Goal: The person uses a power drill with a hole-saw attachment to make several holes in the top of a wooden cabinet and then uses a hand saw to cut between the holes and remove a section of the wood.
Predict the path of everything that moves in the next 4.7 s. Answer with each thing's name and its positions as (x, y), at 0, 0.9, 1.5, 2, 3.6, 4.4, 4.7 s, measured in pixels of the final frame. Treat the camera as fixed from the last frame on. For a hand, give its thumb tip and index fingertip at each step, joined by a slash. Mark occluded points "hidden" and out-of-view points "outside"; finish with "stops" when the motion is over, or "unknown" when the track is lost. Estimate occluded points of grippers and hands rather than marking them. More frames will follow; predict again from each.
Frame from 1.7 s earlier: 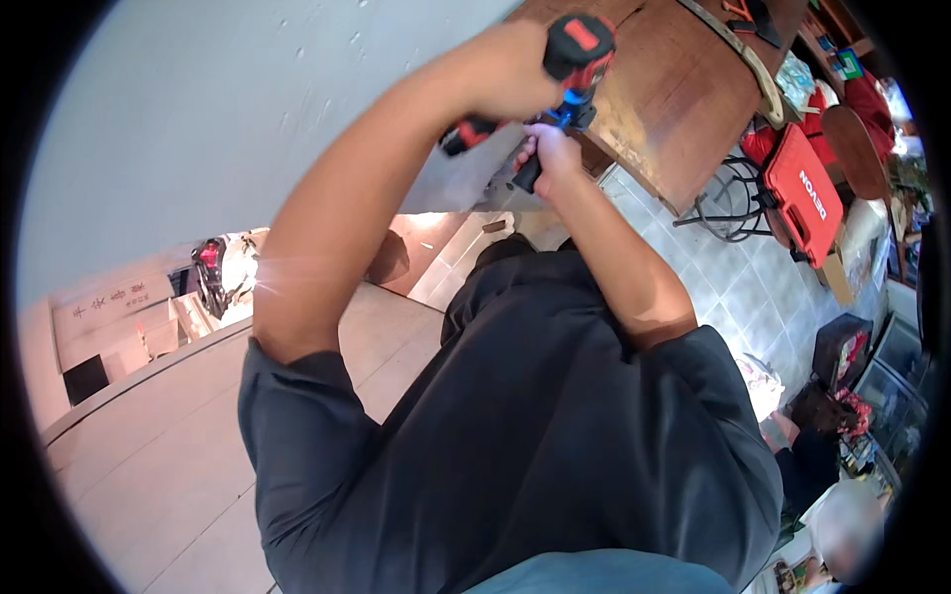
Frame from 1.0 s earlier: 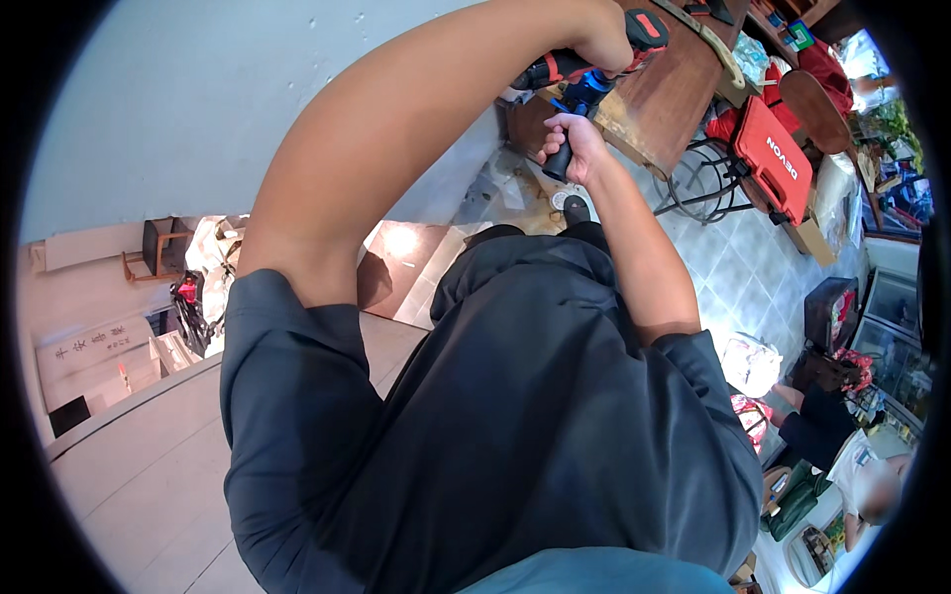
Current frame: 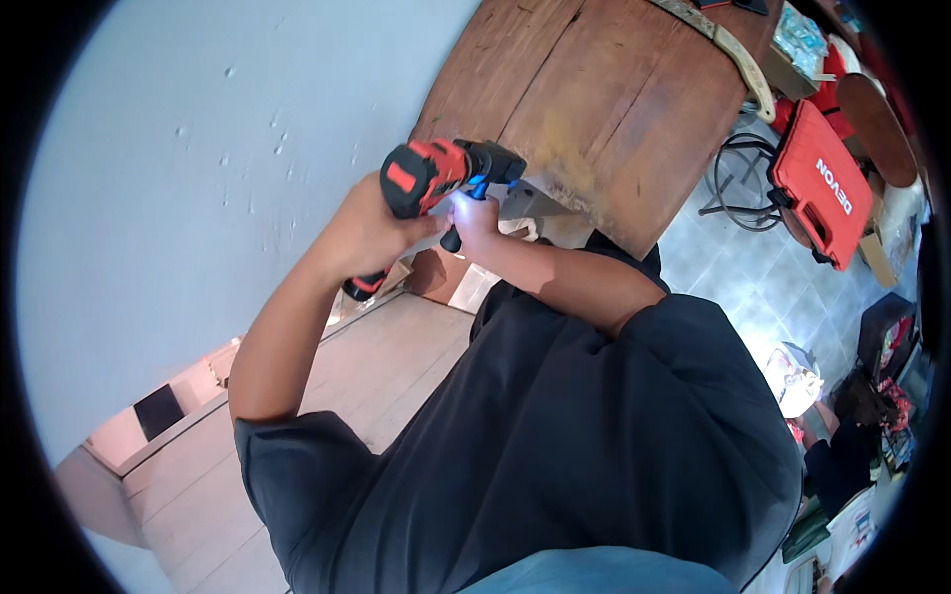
red and black power drill with saw attachment: (434, 175) (451, 136) (441, 131) (440, 141) (443, 120) stops
left hand: (436, 227)/(431, 197) (447, 124)/(442, 89) (438, 118)/(432, 87) (444, 119)/(434, 92) (445, 118)/(438, 95) (451, 114)/(444, 93) (447, 111)/(445, 91)
right hand: (451, 194)/(452, 204) (458, 139)/(461, 135) (448, 133)/(440, 144) (445, 153)/(437, 153) (447, 131)/(447, 123) (452, 136)/(449, 130) (451, 127)/(450, 120)

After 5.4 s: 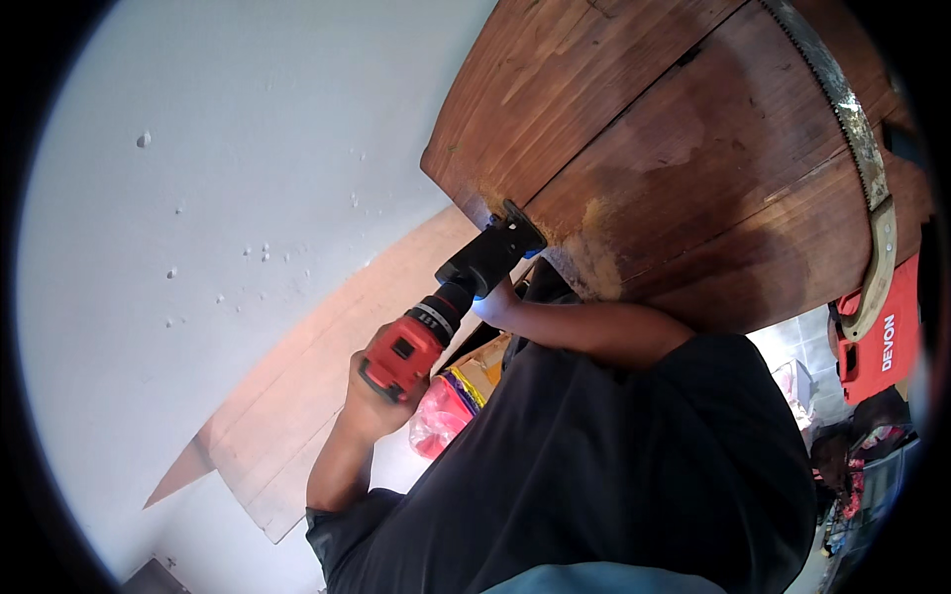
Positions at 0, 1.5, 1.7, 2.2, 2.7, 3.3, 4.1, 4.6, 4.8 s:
left hand: (423, 369)/(420, 342) (422, 377)/(417, 357) (422, 375)/(416, 354) (419, 375)/(414, 357) (420, 376)/(414, 360) (429, 383)/(425, 364) (418, 382)/(420, 364) stops

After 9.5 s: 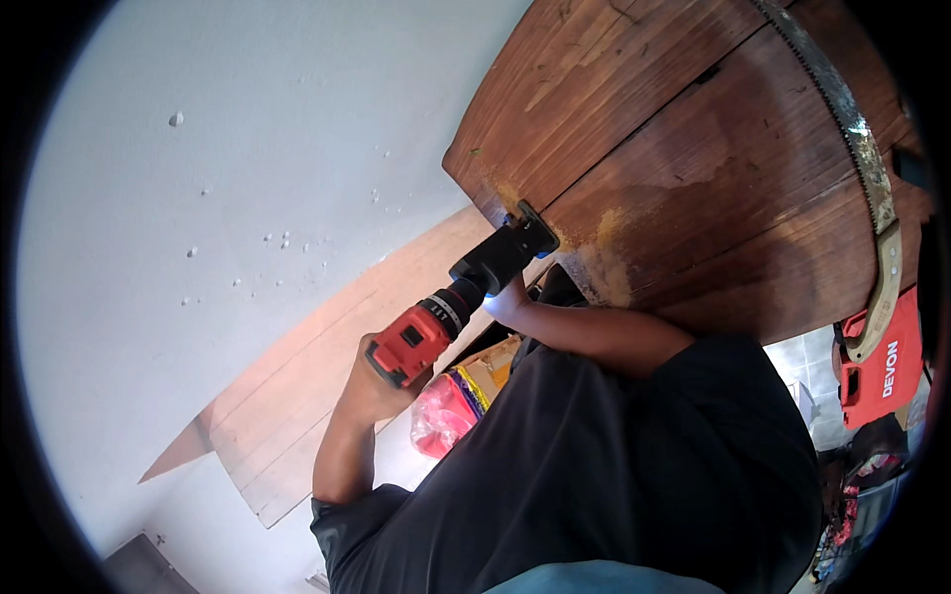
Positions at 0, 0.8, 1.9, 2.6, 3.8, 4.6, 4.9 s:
red and black power drill with saw attachment: (432, 315) (443, 293) (475, 327) (477, 298) (467, 296) (448, 287) (435, 276)
left hand: (426, 368)/(426, 349) (403, 411)/(405, 385) (422, 325)/(429, 310) (417, 308)/(422, 305) (403, 307)/(410, 303) (326, 344)/(342, 326) (364, 401)/(372, 374)
right hand: (460, 276)/(456, 273) (459, 292)/(458, 285) (363, 364)/(377, 349) (334, 347)/(346, 331) (319, 332)/(322, 332) (327, 354)/(351, 335) (425, 416)/(439, 415)

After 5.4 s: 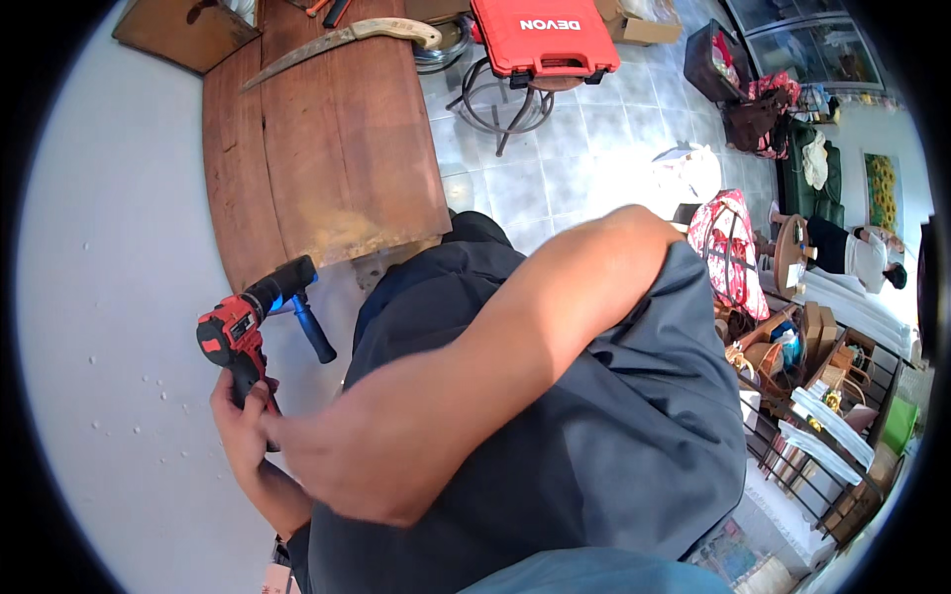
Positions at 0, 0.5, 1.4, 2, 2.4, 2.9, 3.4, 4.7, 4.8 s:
red and black power drill with saw attachment: (241, 327) (245, 337) (265, 347) (265, 351) (265, 351) (265, 351) (254, 335) (266, 331) (265, 330)
left hand: (257, 382)/(252, 360) (269, 365)/(259, 372) (281, 445)/(224, 439) (449, 452)/(446, 418) (408, 462)/(402, 435) (292, 512)/(269, 505) (263, 347)/(254, 331) (224, 305)/(221, 300) (225, 303)/(221, 298)
right hand: (358, 449)/(335, 431) (530, 191)/(530, 193) (366, 357)/(353, 348) (405, 414)/(400, 407) (397, 411)/(396, 404) (339, 377)/(336, 376) (278, 315)/(291, 324) (264, 298)/(261, 301) (263, 297)/(261, 300)

